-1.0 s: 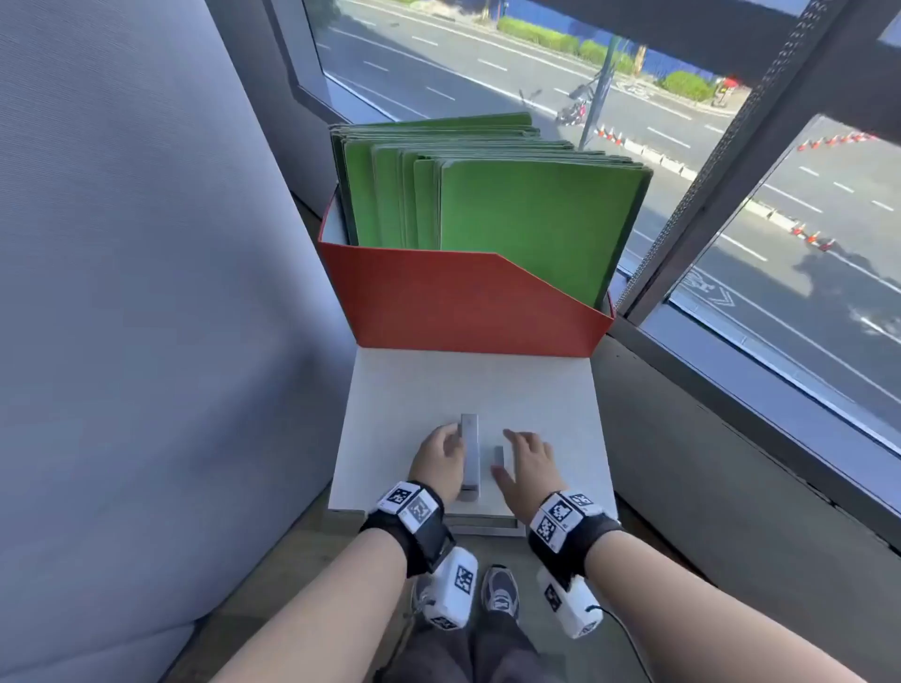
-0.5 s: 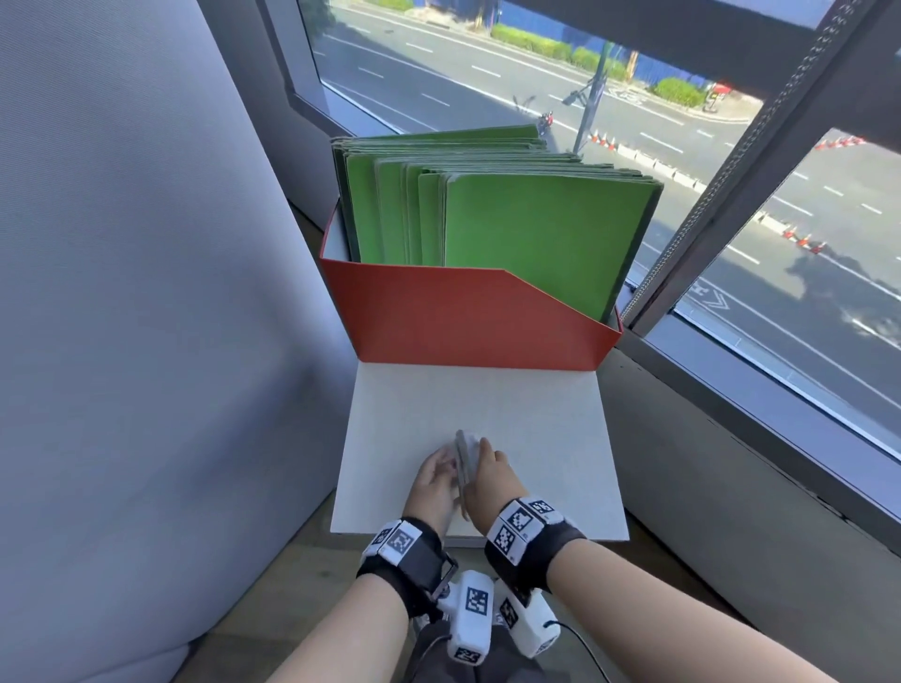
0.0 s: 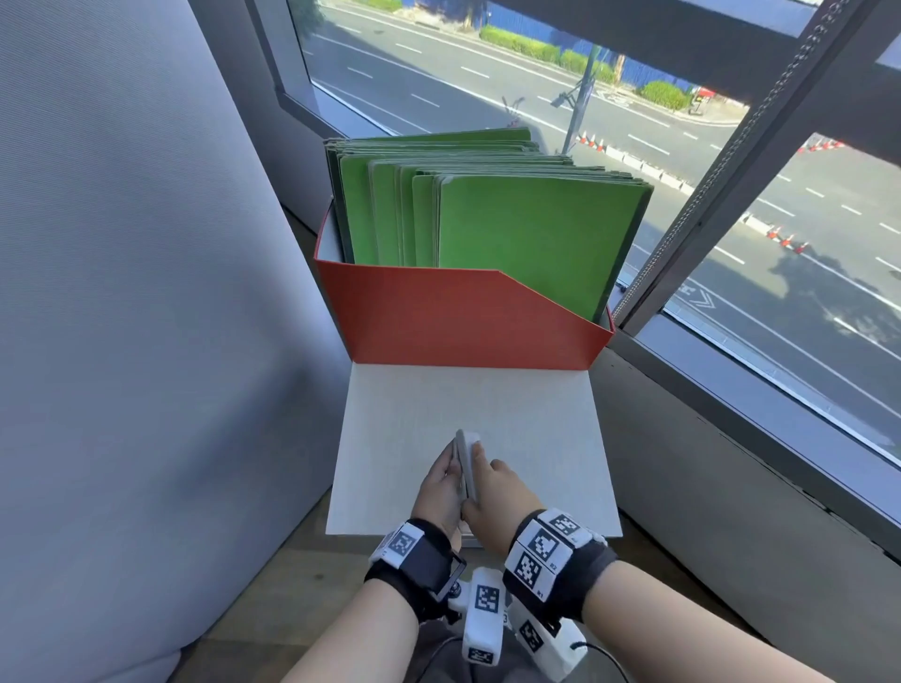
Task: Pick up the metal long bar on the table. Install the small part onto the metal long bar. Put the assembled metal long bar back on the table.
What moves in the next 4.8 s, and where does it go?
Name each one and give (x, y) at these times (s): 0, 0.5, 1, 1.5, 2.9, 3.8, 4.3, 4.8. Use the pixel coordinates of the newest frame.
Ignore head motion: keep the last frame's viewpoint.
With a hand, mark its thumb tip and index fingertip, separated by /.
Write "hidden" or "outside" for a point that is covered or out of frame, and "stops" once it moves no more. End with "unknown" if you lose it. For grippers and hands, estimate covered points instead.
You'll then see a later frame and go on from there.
long grey metal stapler: (466, 466) (462, 471) (456, 464) (459, 435) (459, 431) (480, 453) (473, 455) (479, 446)
small strip of staples: (500, 478) (500, 478) (500, 478) (501, 476) (461, 458) hidden hidden hidden
left hand: (459, 464)/(473, 441) (448, 468)/(468, 449) (445, 472)/(468, 454) (452, 449)/(461, 419) (453, 443)/(457, 414) (470, 463)/(479, 435) (459, 409)/(490, 424) (485, 429)/(473, 405)
right hand: (471, 492)/(475, 436) (475, 391)/(494, 410) (471, 366)/(476, 391) (504, 487)/(502, 468) (466, 460)/(451, 442) (483, 360)/(480, 366) (474, 467)/(465, 443) (481, 468)/(484, 460)

